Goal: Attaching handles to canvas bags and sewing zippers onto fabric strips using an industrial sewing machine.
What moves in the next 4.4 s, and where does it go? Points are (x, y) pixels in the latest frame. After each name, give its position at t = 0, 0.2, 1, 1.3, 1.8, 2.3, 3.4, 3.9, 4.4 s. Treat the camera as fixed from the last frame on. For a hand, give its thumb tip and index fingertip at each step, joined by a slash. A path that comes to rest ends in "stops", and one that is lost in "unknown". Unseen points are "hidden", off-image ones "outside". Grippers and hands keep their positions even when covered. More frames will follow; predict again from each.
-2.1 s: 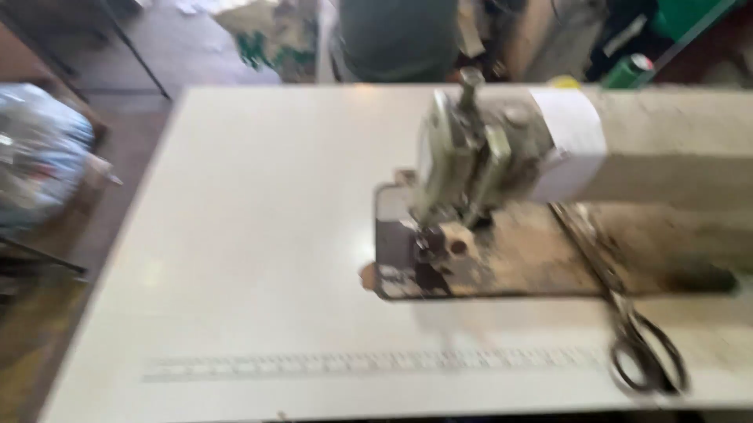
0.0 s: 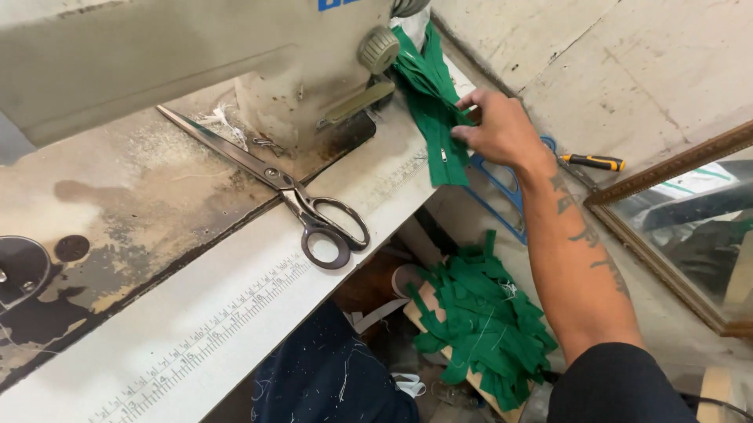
green zipper strip: (433, 85) (448, 82) (446, 321) (233, 392) outside outside (18, 408) stops
right hand: (453, 133)/(459, 109) (472, 83)/(463, 82) outside/(298, 395) outside/(113, 398) (27, 295)/(52, 270) (38, 287)/(52, 272) (37, 328)/(42, 303) outside (153, 356)/(155, 353)

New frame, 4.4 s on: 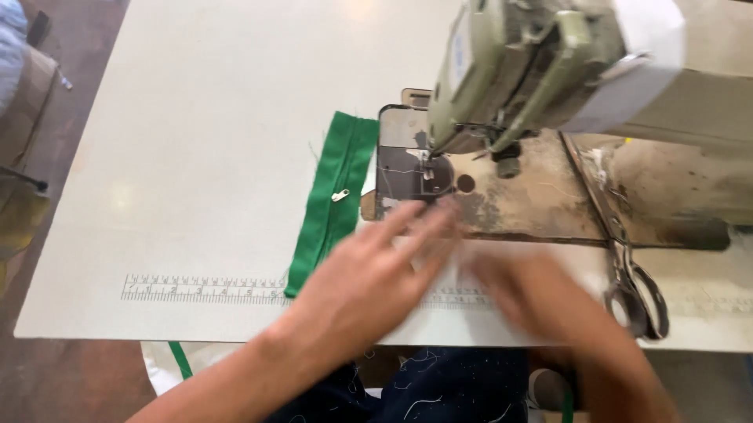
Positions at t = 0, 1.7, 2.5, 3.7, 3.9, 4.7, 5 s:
large metal scissors: (614, 229) (580, 245) (632, 223) stops
left hand: (419, 268)/(461, 233) (408, 166)/(405, 166) (417, 164)/(410, 166) (422, 155)/(405, 168) (420, 155)/(407, 169) (421, 197)/(433, 177) (343, 169)/(345, 128)
right hand: (475, 263)/(466, 262) (569, 256)/(569, 268) (456, 165)/(459, 171) (456, 164)/(466, 156) (459, 186)/(457, 173) (453, 189)/(455, 216) (554, 140)/(577, 125)

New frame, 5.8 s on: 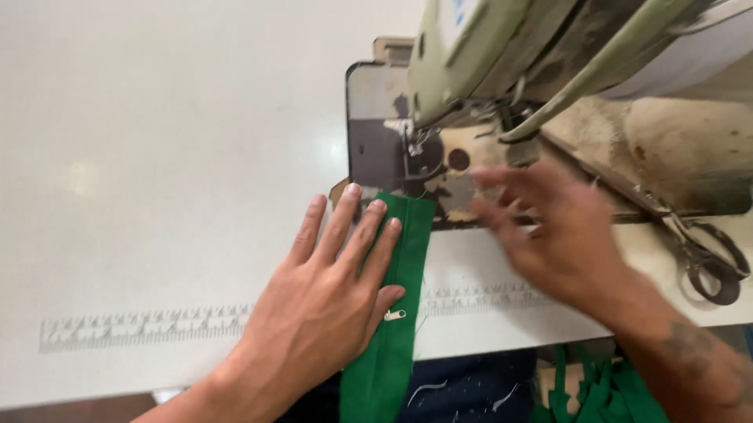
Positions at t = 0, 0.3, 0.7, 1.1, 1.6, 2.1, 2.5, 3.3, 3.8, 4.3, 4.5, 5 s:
green zipper strip: (394, 317) (401, 297) (387, 315) (420, 273) (399, 319) (410, 291) (403, 275) (416, 272) (405, 266) (410, 266) (408, 268) (412, 261)
left hand: (404, 289)/(397, 218) (417, 223)/(410, 152) (437, 245)/(419, 175) (394, 259)/(421, 227) (441, 245)/(423, 164) (418, 194)/(410, 184) (423, 266)/(414, 208) (439, 263)/(423, 182) (424, 239)/(394, 158) (427, 236)/(400, 163) (429, 244)/(399, 169) (430, 225)/(401, 167)
right hand: (475, 208)/(487, 177) (424, 216)/(425, 179) (439, 210)/(437, 200) (465, 206)/(437, 193) (452, 237)/(445, 183) (428, 205)/(433, 159) (447, 174)/(440, 168) (483, 167)/(457, 157) (457, 163)/(446, 137) (429, 191)/(430, 142) (428, 197)/(424, 154) (422, 210)/(424, 157)

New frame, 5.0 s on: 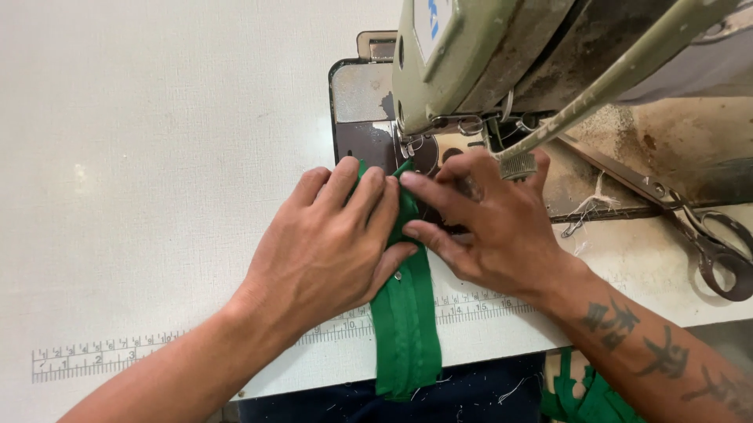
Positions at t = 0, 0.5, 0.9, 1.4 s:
left hand: (419, 248)/(385, 189) (422, 239)/(387, 177) (413, 251)/(388, 179) (408, 250)/(384, 173)
right hand: (412, 229)/(411, 174) (413, 224)/(412, 168) (522, 109)/(450, 127) (612, 156)/(638, 158)

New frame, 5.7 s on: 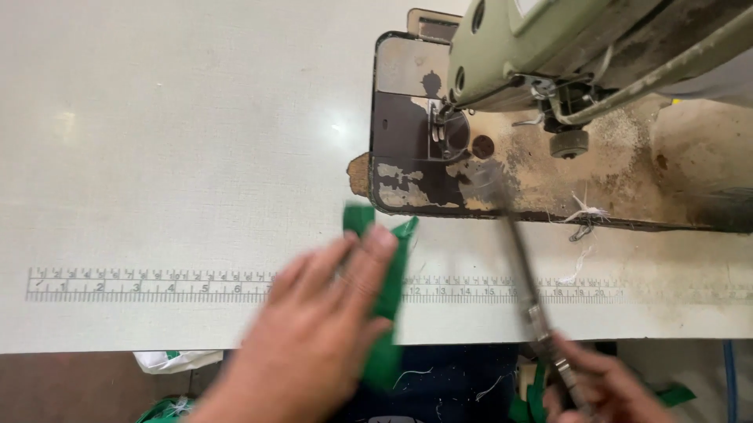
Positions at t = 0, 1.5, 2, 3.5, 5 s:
green zipper strip: (388, 300) (407, 80) (414, 85) (412, 79) (417, 72)
large metal scissors: (535, 315) (650, 178) stops
left hand: (390, 326)/(382, 232) (392, 174)/(403, 139) (412, 198)/(416, 178) (418, 174)/(427, 117) (429, 186)/(435, 136)
right hand: (579, 419)/(578, 331) (396, 220)/(419, 189) (431, 203)/(428, 188) (419, 235)/(424, 204) (465, 135)/(471, 127)

